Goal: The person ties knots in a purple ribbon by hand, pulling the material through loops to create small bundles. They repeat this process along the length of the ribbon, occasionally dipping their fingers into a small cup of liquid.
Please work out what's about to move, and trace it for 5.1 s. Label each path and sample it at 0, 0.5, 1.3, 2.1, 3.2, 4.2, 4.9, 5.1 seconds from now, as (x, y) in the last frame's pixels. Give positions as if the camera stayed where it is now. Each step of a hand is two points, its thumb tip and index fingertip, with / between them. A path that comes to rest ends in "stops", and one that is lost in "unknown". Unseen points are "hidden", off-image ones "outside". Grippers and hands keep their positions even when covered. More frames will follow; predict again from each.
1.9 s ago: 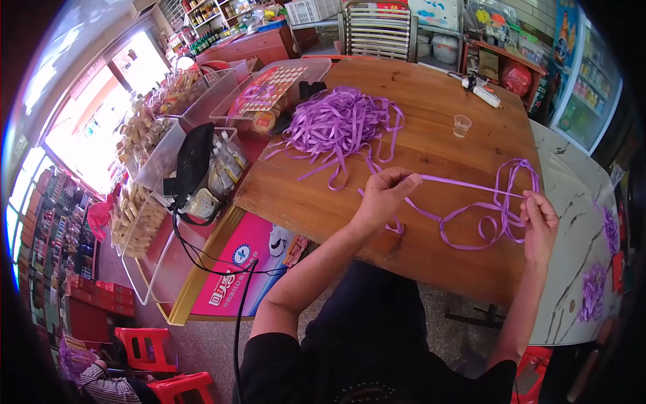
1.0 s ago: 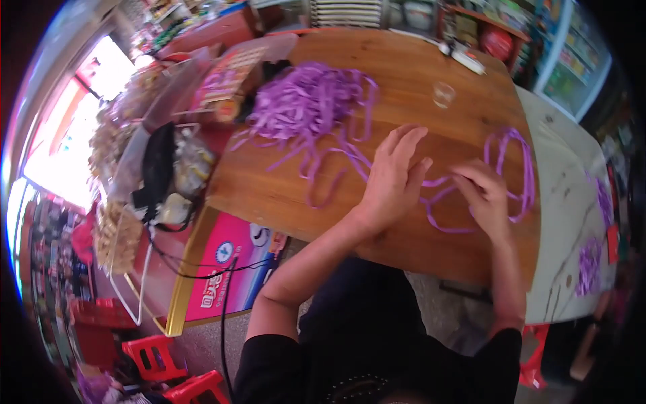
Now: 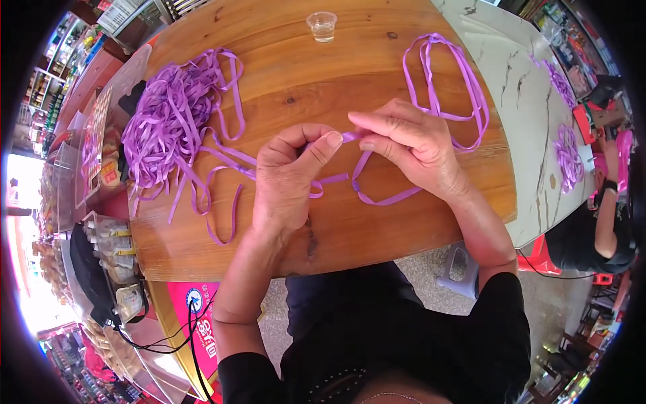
purple ribbon strand: (348, 136) (349, 140) (354, 134) (354, 139) (353, 155) (353, 139) (344, 138) (347, 142)
left hand: (333, 135)/(332, 129) (336, 137)/(335, 131) (339, 143)/(340, 135) (352, 150)/(351, 144) (351, 155)/(351, 151) (345, 149)/(345, 137) (336, 146)/(346, 138) (340, 147)/(348, 138)
right hand: (369, 149)/(355, 116) (365, 151)/(353, 131) (364, 150)/(347, 128) (365, 153)/(357, 126) (365, 150)/(362, 140) (363, 136)/(358, 141) (361, 152)/(357, 137) (361, 151)/(357, 137)

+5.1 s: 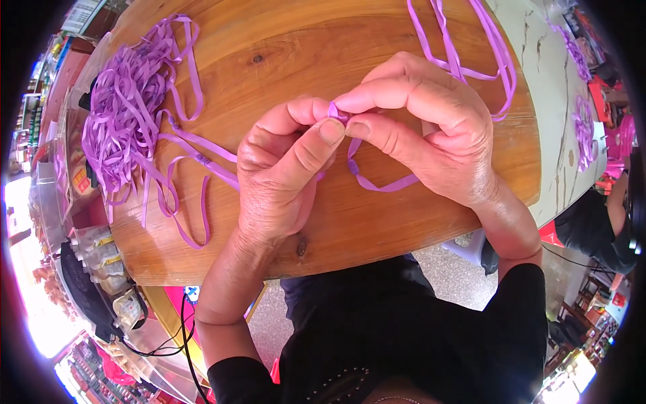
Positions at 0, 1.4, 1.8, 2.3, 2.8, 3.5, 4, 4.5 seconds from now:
purple ribbon strand: (336, 112) (349, 117) (346, 123) (354, 120) (342, 114) (345, 128) (338, 108) (343, 115)
left hand: (326, 120)/(337, 104) (335, 135)/(340, 115) (341, 140)/(342, 119) (343, 141)/(347, 120) (326, 135)/(330, 119) (338, 140)/(342, 131) (313, 125)/(313, 119) (315, 132)/(318, 125)
right hand: (359, 124)/(352, 105) (371, 121)/(369, 102) (371, 126)/(368, 115) (376, 118)/(376, 109) (387, 104)/(381, 86) (374, 139)/(374, 119) (382, 110)/(383, 89) (381, 114)/(363, 78)

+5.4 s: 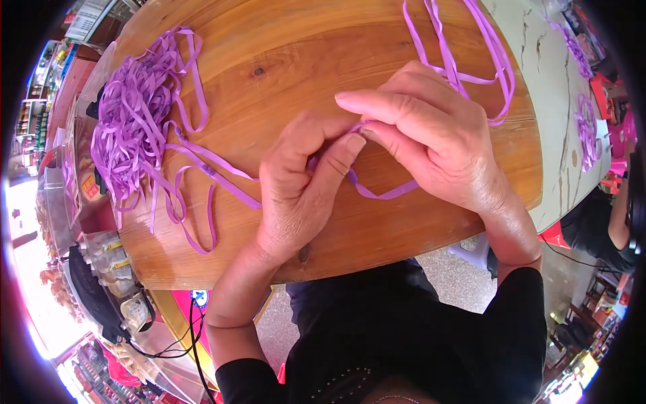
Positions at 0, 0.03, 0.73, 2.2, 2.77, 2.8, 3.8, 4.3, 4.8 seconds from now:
purple ribbon strand: (357, 128) (356, 130) (356, 136) (351, 161) (326, 87) (323, 90) (285, 82) (266, 94) (303, 104)
left hand: (350, 140)/(351, 126) (349, 142)/(350, 131) (344, 152)/(348, 152) (332, 171)/(335, 162) (306, 94)/(304, 92) (309, 95)/(307, 92) (271, 93)/(271, 91) (250, 101)/(255, 101) (271, 101)/(271, 94)
right hand: (370, 128)/(355, 108) (369, 130)/(353, 109) (388, 105)/(368, 62) (406, 157)/(381, 134) outside outside (308, 79)/(287, 62) (302, 108)/(299, 100) (330, 118)/(326, 109)

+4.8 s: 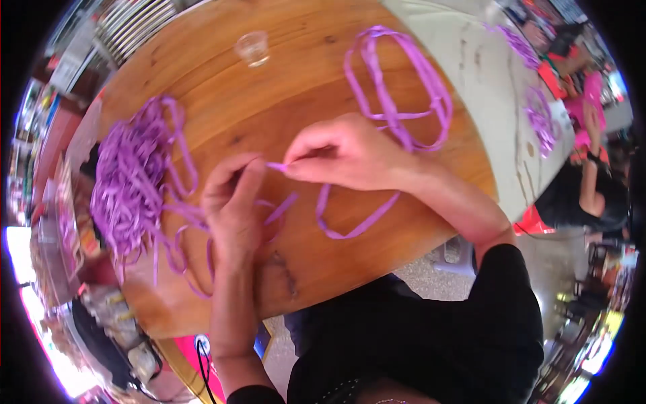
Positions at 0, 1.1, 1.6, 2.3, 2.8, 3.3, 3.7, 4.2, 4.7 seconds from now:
purple ribbon strand: (275, 167) (270, 145) (273, 146) (280, 159) (288, 166) (294, 168) (281, 163) stops
left hand: (250, 166)/(249, 160) (265, 161)/(261, 150) (271, 161)/(268, 148) (277, 165)/(279, 155) (283, 169)/(283, 160) (291, 170)/(292, 163) (282, 166)/(281, 158) (272, 176)/(275, 166) (278, 174)/(279, 161)
right hand: (296, 176)/(292, 169) (291, 161)/(272, 144) (295, 154)/(271, 142) (304, 173)/(288, 165) (300, 159)/(288, 154) (304, 157)/(300, 153) (298, 164)/(299, 154) (296, 160)/(289, 163) (302, 165)/(293, 160)

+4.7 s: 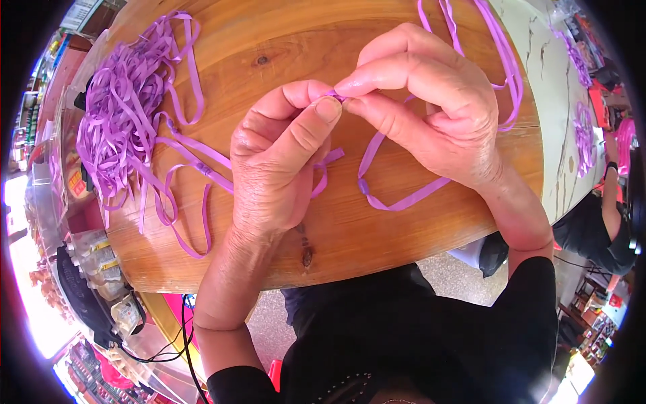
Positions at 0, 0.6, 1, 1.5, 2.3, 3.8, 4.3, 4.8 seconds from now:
purple ribbon strand: (336, 97) (338, 101) (344, 105) (345, 101) (344, 107) (335, 110) (308, 86) (302, 205)
left hand: (324, 107)/(329, 91) (322, 109)/(333, 98) (330, 115)/(335, 99) (325, 118)/(327, 96) (331, 110)/(329, 103) (313, 116)/(310, 103) (279, 98)/(279, 92) (213, 90)/(236, 83)
right hand: (362, 102)/(355, 90) (358, 111)/(352, 84) (374, 110)/(369, 100) (371, 104)/(364, 92) (370, 111)/(369, 93) (362, 127)/(371, 106) (353, 109)/(337, 46) (305, 241)/(269, 198)

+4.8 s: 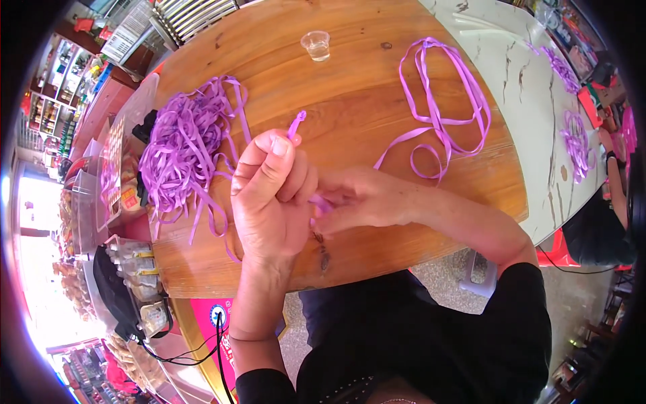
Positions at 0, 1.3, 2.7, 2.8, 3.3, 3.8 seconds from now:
purple ribbon strand: (315, 200) (395, 160) (409, 170) (408, 171) (408, 173) (400, 160)
left hand: (278, 143)/(287, 141) (351, 160)/(354, 164) (393, 178)/(394, 168) (395, 177)/(396, 168) (394, 166)/(393, 156) (400, 175)/(400, 160)
right hand: (318, 226)/(298, 206) (452, 165)/(444, 145) (426, 178)/(421, 152) (427, 175)/(423, 156) (421, 191)/(418, 178) (412, 175)/(403, 159)

